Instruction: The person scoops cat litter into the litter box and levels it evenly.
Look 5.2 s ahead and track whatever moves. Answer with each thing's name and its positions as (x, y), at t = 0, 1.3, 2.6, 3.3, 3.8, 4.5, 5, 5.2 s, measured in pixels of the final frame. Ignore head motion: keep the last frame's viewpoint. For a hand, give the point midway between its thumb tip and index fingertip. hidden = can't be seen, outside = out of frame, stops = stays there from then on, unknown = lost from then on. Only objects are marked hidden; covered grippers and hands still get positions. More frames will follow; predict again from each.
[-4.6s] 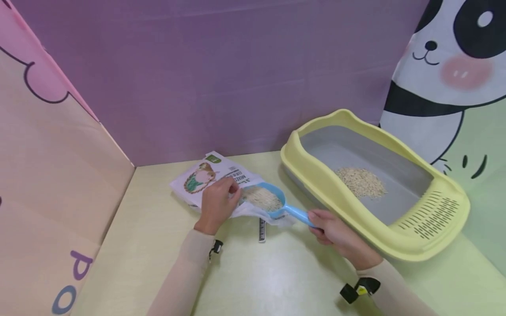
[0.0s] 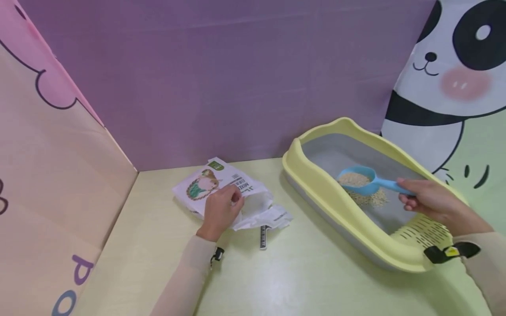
blue plastic scoop: (372, 182) (369, 185) (372, 187) (375, 189) (379, 190) (385, 193) (388, 195) (389, 195)
right hand: (396, 185) (389, 184) (393, 188) (399, 192) (402, 193) (408, 195) (413, 197) (413, 198)

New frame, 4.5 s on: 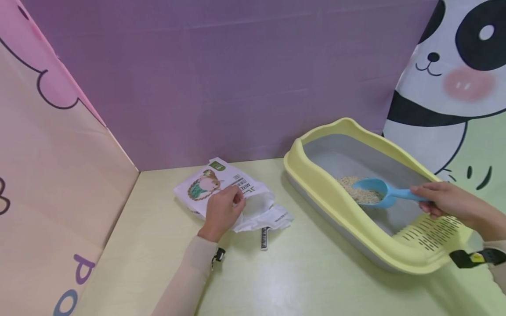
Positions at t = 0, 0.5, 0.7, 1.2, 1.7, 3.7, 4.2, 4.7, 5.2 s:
blue plastic scoop: (387, 194) (390, 196) (391, 196) (394, 197) (399, 198) hidden (383, 155) (324, 186) (288, 207)
right hand: (411, 197) (415, 198) (416, 199) (420, 199) (423, 198) unknown

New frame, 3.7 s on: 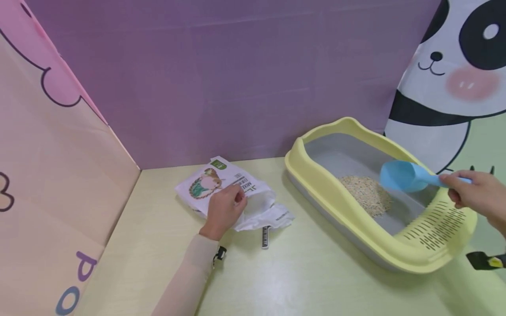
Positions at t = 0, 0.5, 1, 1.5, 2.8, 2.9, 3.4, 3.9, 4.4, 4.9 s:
blue plastic scoop: hidden (386, 154) (325, 185) (289, 206) (267, 203) (266, 203) stops

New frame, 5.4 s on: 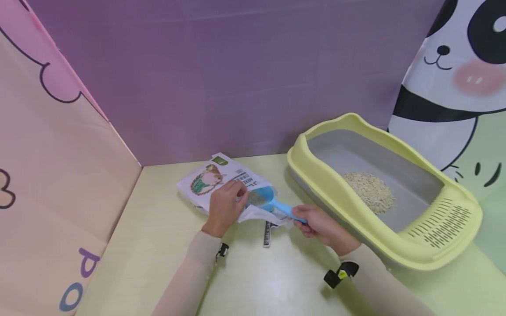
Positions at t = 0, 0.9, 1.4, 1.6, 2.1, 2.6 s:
blue plastic scoop: (272, 202) (282, 206) (292, 211) (297, 209) (322, 186) (368, 153)
right hand: (291, 216) (307, 223) (320, 228) (327, 227) (361, 208) (404, 178)

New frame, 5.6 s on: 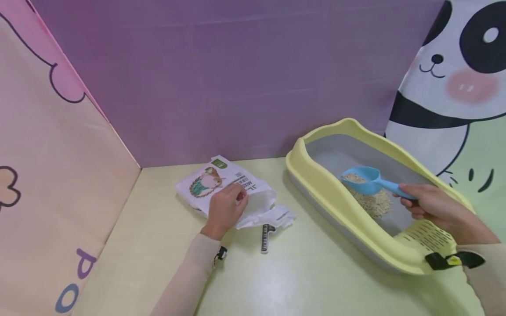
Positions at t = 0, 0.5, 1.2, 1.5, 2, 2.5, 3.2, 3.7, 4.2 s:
blue plastic scoop: (375, 183) (374, 183) (383, 180) (387, 181) (394, 180) (397, 181) hidden hidden (395, 188)
right hand: (397, 190) (394, 191) (402, 190) (407, 191) (414, 192) (419, 193) unknown

